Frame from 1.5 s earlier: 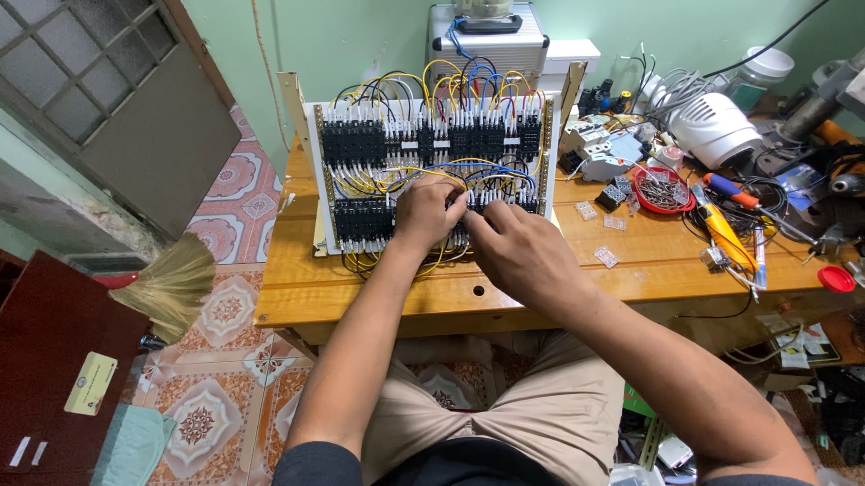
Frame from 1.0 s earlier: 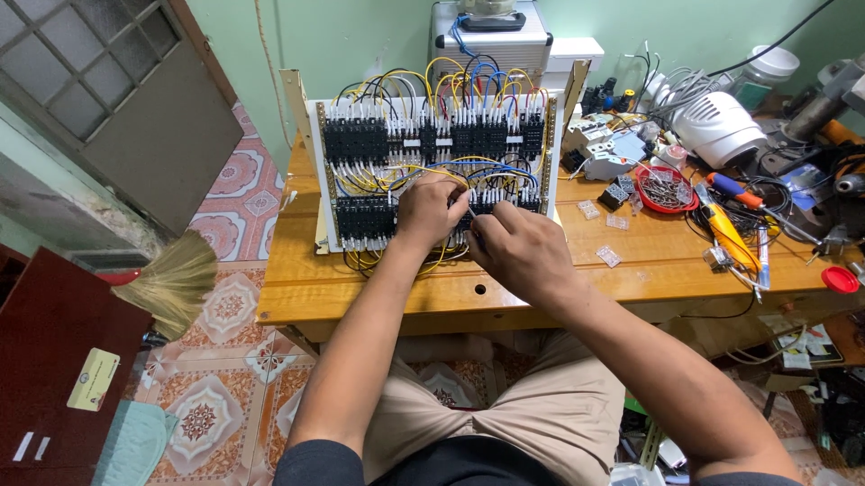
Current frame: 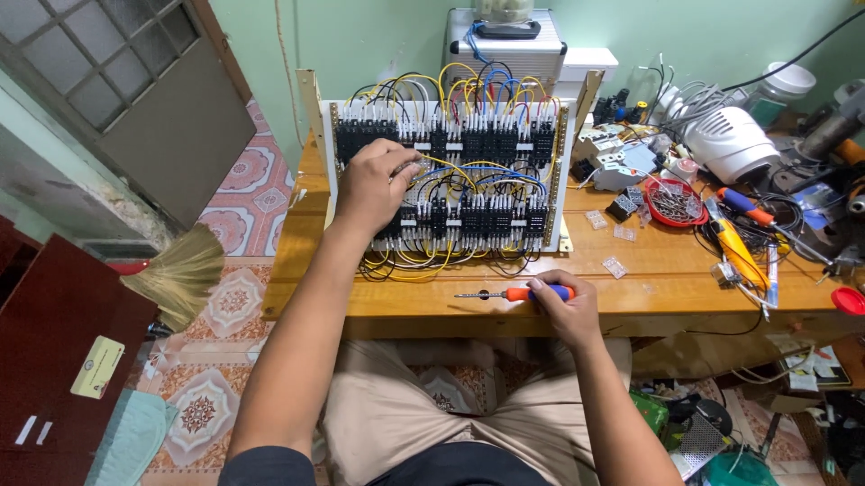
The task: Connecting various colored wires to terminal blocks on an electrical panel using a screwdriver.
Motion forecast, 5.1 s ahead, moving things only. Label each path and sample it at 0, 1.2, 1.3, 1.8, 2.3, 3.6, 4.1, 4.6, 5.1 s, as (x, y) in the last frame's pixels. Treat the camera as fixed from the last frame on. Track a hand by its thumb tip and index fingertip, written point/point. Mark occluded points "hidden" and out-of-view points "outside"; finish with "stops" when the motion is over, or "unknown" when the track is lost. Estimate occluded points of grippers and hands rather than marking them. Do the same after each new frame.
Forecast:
orange and blue screwdriver: (519, 293) (513, 287) (512, 287) (513, 289) (508, 276) hidden hidden hidden (448, 219)
short yellow wire: (453, 166) (448, 172) (447, 174) (443, 178) (445, 180) stops
left hand: (416, 166)/(417, 157) (411, 191)/(416, 181) (409, 189)/(414, 184) (404, 186)/(411, 182) (404, 186)/(409, 182) (404, 187)/(409, 182) stops
right hand: (533, 280)/(533, 283) (527, 275)/(529, 280) (526, 276)/(527, 280) (524, 278)/(526, 281) (523, 272)/(526, 270) (394, 252)/(384, 241) (397, 251)/(384, 242) (406, 255)/(388, 249) (461, 240)/(440, 228)

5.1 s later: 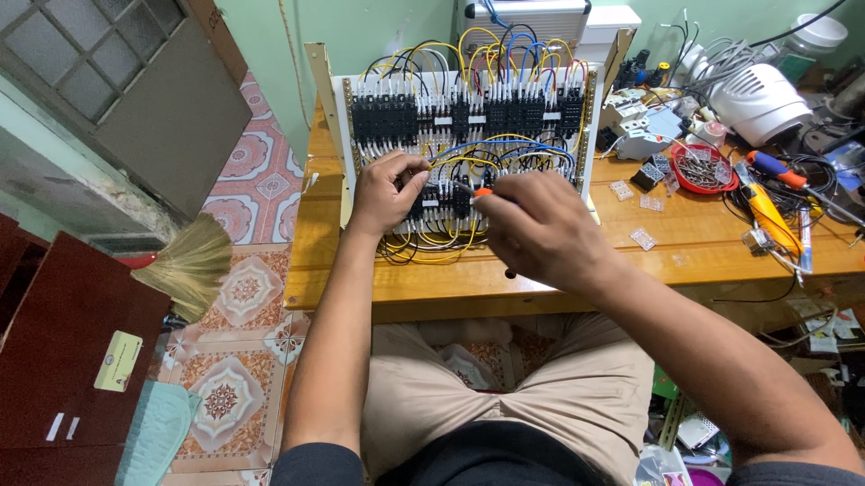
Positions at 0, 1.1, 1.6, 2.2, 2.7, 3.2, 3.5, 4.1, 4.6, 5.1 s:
orange and blue screwdriver: (482, 194) (479, 212) (449, 212) hidden hidden hidden hidden hidden hidden hidden
right hand: (496, 216)/(476, 204) (490, 227)/(481, 219) (454, 231)/(441, 223) (439, 237)/(419, 220) (407, 236)/(411, 194) (423, 227)/(411, 202) (426, 229)/(408, 200) (425, 231)/(405, 207) (430, 227)/(412, 197) (419, 235)/(411, 210)

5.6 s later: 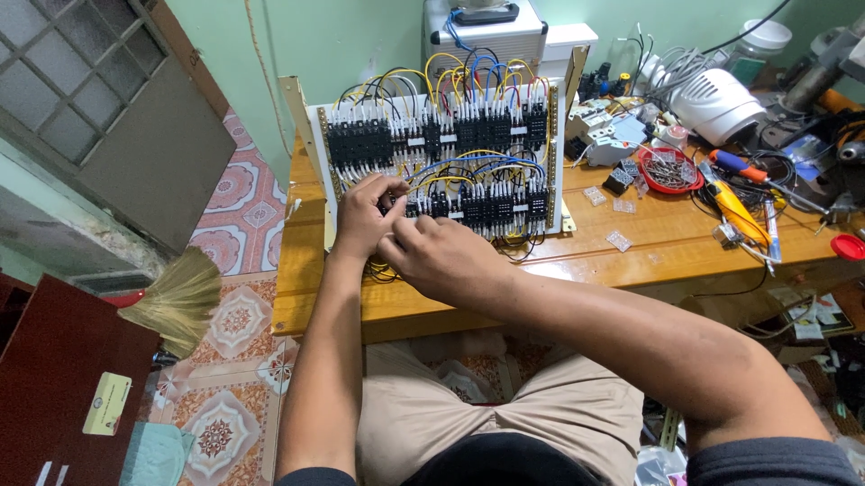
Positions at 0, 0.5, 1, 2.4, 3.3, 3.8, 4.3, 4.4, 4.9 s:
orange and blue screwdriver: hidden hidden hidden (658, 149) (616, 246) (566, 263) (552, 277) (555, 277) (564, 280)
short white wire: hidden hidden hidden hidden (517, 202) (463, 232) (451, 248) (445, 256) (452, 271)
short yellow wire: (445, 180) (445, 179) (445, 178) (461, 174) stops
left hand: (406, 197)/(409, 186) (407, 196)/(408, 185) (408, 194)/(408, 185) (417, 188)/(410, 184) (544, 261)/(541, 238) (480, 241)/(483, 244) (486, 248)/(482, 251) (495, 253)/(492, 255) (509, 264)/(507, 267)
right hand: (399, 251)/(390, 225) (402, 249)/(395, 225) (400, 254)/(403, 239) (659, 158)/(660, 139) (570, 242)/(583, 215) (528, 254)/(527, 237) (514, 270)/(515, 262) (518, 271)/(518, 265) (528, 269)/(528, 265)

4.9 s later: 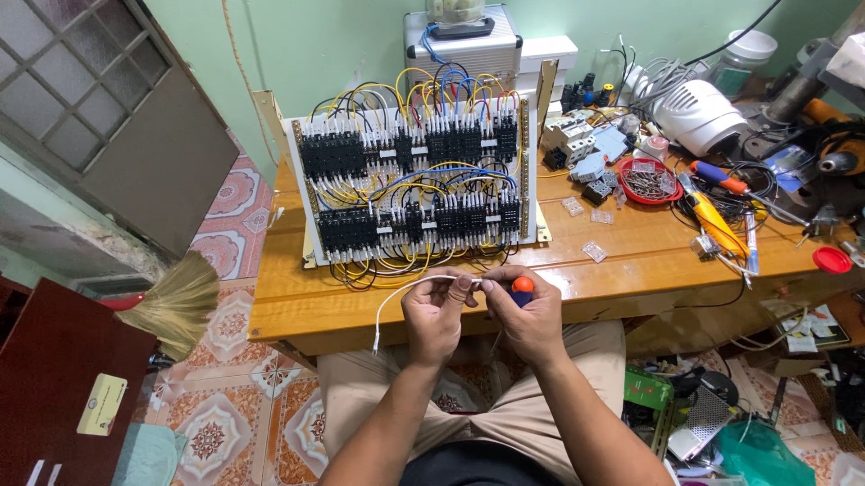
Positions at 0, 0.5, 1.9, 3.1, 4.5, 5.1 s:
orange and blue screwdriver: (520, 293) (521, 293) (524, 309) (477, 261) (458, 234) (479, 221)
short white wire: (411, 282) (425, 286) (395, 189) (396, 201) stops
left hand: (467, 276)/(467, 279) (476, 280)/(474, 279) (431, 194)/(430, 193) (434, 191)/(430, 192) (437, 191)/(437, 189) (436, 194)/(438, 191)
right hand: (485, 281)/(486, 277) (490, 282)/(490, 280) (504, 309)/(497, 293) (455, 268)/(465, 253) (455, 248)/(434, 233) (492, 244)/(479, 237)

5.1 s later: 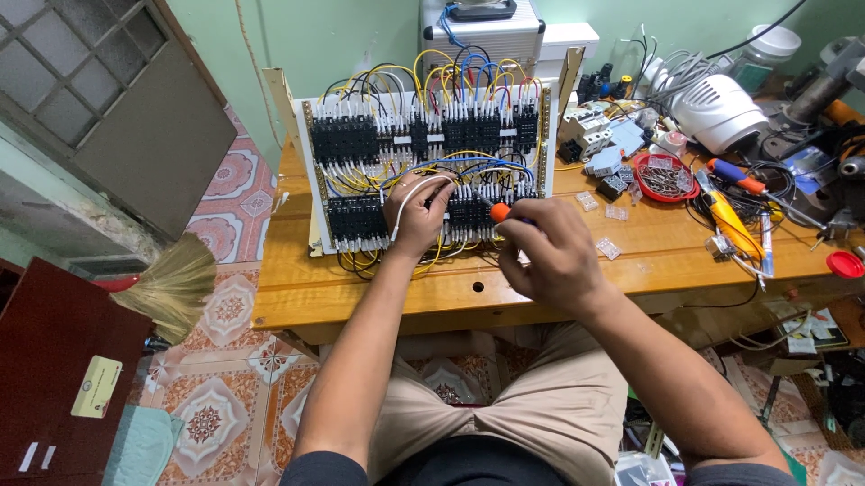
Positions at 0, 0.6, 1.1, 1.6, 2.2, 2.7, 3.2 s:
orange and blue screwdriver: (500, 212) (512, 219) (486, 219) (479, 223) (474, 218) stops
right hand: (512, 237)/(500, 230) (528, 235)/(516, 233) (499, 237)/(489, 235) (483, 245)/(473, 240) (479, 245)/(458, 222) (467, 248)/(448, 214) (450, 247)/(461, 217)

